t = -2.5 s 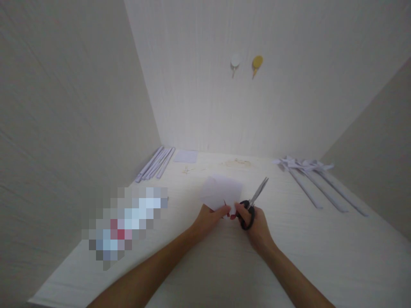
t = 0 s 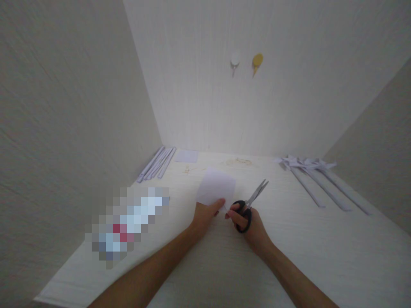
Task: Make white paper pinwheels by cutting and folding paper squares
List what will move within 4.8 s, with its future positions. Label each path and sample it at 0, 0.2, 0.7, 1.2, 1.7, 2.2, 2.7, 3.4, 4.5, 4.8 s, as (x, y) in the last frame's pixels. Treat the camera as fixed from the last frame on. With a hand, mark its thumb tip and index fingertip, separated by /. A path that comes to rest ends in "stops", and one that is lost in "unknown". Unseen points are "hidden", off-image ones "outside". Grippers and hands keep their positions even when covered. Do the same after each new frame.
white paper square: (217, 189) (216, 189) (220, 190) (220, 192) (206, 185) (200, 182) (200, 182) (200, 182) (225, 190) (226, 195)
black-handled scissors: (247, 206) (247, 206) (248, 205) (249, 205) (244, 206) (228, 221) (228, 221) (229, 219) (246, 205) (246, 204)
left hand: (224, 198)/(219, 203) (223, 198)/(218, 204) (227, 202)/(224, 204) (230, 203)/(226, 214) (216, 192)/(217, 194) (210, 186)/(210, 187) (212, 186)/(212, 189) (212, 187)/(213, 189) (225, 199)/(225, 195) (217, 192)/(218, 196)
right hand: (228, 211)/(229, 215) (226, 213)/(230, 214) (229, 209)/(233, 216) (231, 206)/(234, 215) (237, 203)/(230, 222) (220, 223)/(231, 250) (220, 223)/(231, 249) (220, 221)/(230, 248) (230, 212)/(231, 221) (229, 215)/(234, 222)

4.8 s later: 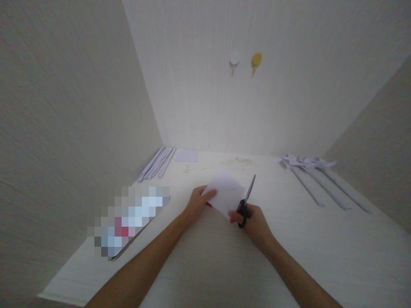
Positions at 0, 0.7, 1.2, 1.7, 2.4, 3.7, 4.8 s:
white paper square: (225, 193) (228, 196) (220, 190) (218, 189) (218, 189) (201, 179) (201, 180)
black-handled scissors: (245, 203) (263, 198) (264, 197) (242, 205) (245, 203) (227, 219) (227, 220)
left hand: (217, 191)/(218, 194) (225, 201)/(226, 200) (222, 196)/(220, 197) (227, 201)/(223, 205) (227, 201)/(222, 209) (211, 184)/(213, 187) (211, 185)/(212, 188)
right hand: (229, 213)/(233, 220) (244, 199)/(247, 203) (247, 197)/(245, 204) (228, 210)/(228, 219) (229, 209)/(230, 214) (221, 223)/(225, 246) (219, 225)/(229, 246)

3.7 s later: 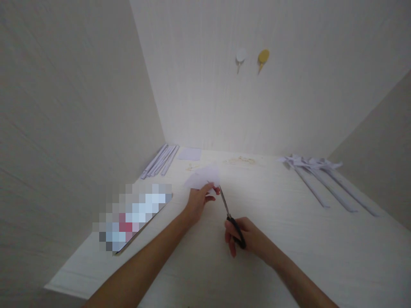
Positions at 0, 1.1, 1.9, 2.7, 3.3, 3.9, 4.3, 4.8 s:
white paper square: (204, 178) (204, 178) (213, 182) (226, 192) (225, 190) (225, 190) (228, 188) (230, 192)
black-handled scissors: (230, 218) (230, 219) (242, 206) (251, 203) (251, 202) (250, 203) (255, 201) (271, 198)
left hand: (214, 183)/(216, 185) (214, 184)/(215, 187) (222, 192)/(222, 195) (231, 205)/(232, 209) (231, 204)/(232, 208) (232, 203)/(231, 207) (220, 189)/(221, 187) (230, 204)/(230, 196)
right hand: (224, 222)/(228, 245) (222, 224)/(231, 245) (232, 206)/(230, 221) (235, 206)/(238, 210) (233, 209)/(237, 210) (233, 210)/(236, 211) (237, 205)/(240, 208) (253, 194)/(252, 201)

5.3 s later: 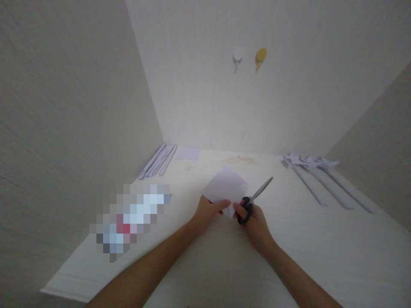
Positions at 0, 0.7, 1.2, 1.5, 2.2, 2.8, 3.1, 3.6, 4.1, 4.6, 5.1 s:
white paper square: (225, 188) (221, 186) (223, 186) (222, 188) (202, 178) (200, 179) (201, 179) (201, 179) (200, 178) (205, 183) (224, 189)
black-handled scissors: (250, 202) (249, 203) (249, 204) (249, 203) (228, 217) (227, 218) (227, 218) (227, 218) (226, 218) (236, 210) (253, 202)
left hand: (231, 202)/(229, 198) (226, 197)/(224, 196) (229, 198)/(226, 196) (230, 200)/(230, 198) (211, 181)/(212, 182) (212, 182)/(213, 185) (212, 182)/(213, 184) (212, 183)/(213, 184) (211, 182)/(210, 182) (217, 188)/(217, 188) (231, 205)/(227, 207)
right hand: (233, 203)/(235, 215) (229, 208)/(232, 211) (231, 204)/(232, 216) (231, 204)/(234, 215) (220, 219)/(228, 248) (219, 221)/(228, 249) (217, 221)/(228, 248) (218, 221)/(229, 248) (217, 222)/(228, 249) (227, 209)/(225, 230) (232, 209)/(239, 211)

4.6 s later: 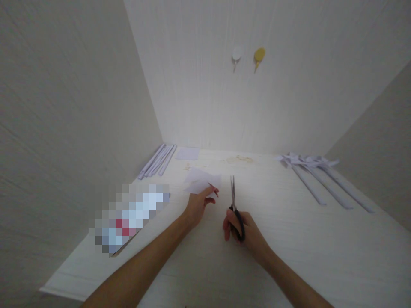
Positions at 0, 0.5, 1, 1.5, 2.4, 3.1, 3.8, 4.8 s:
white paper square: (204, 182) (223, 189) (223, 189) (222, 190) (218, 189) (219, 191) (224, 190) (226, 193)
black-handled scissors: (234, 210) (252, 202) (249, 202) (245, 203) (256, 177) (248, 174) stops
left hand: (215, 187)/(216, 188) (229, 204)/(226, 207) (228, 203)/(228, 200) (220, 191)/(218, 191) (216, 188)/(211, 189) (217, 190)/(214, 190) (223, 190)/(221, 187) (225, 194)/(222, 193)
right hand: (226, 209)/(224, 229) (230, 208)/(237, 211) (228, 210)/(235, 211) (227, 211)/(232, 213) (261, 182)/(262, 182) (255, 178)/(255, 178) (245, 195)/(245, 196) (235, 214)/(229, 216)

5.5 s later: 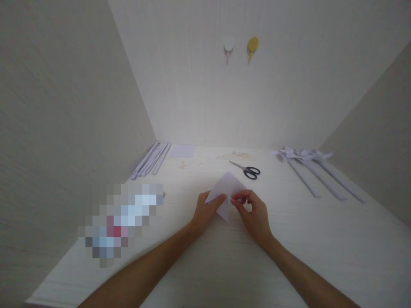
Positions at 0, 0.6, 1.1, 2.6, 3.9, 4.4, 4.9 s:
right hand: (234, 199)/(235, 197) (234, 200)/(238, 200) (232, 201)/(236, 202) (247, 193)/(246, 195) (232, 200)/(229, 200) (232, 201)/(229, 200) (235, 205)/(226, 198)

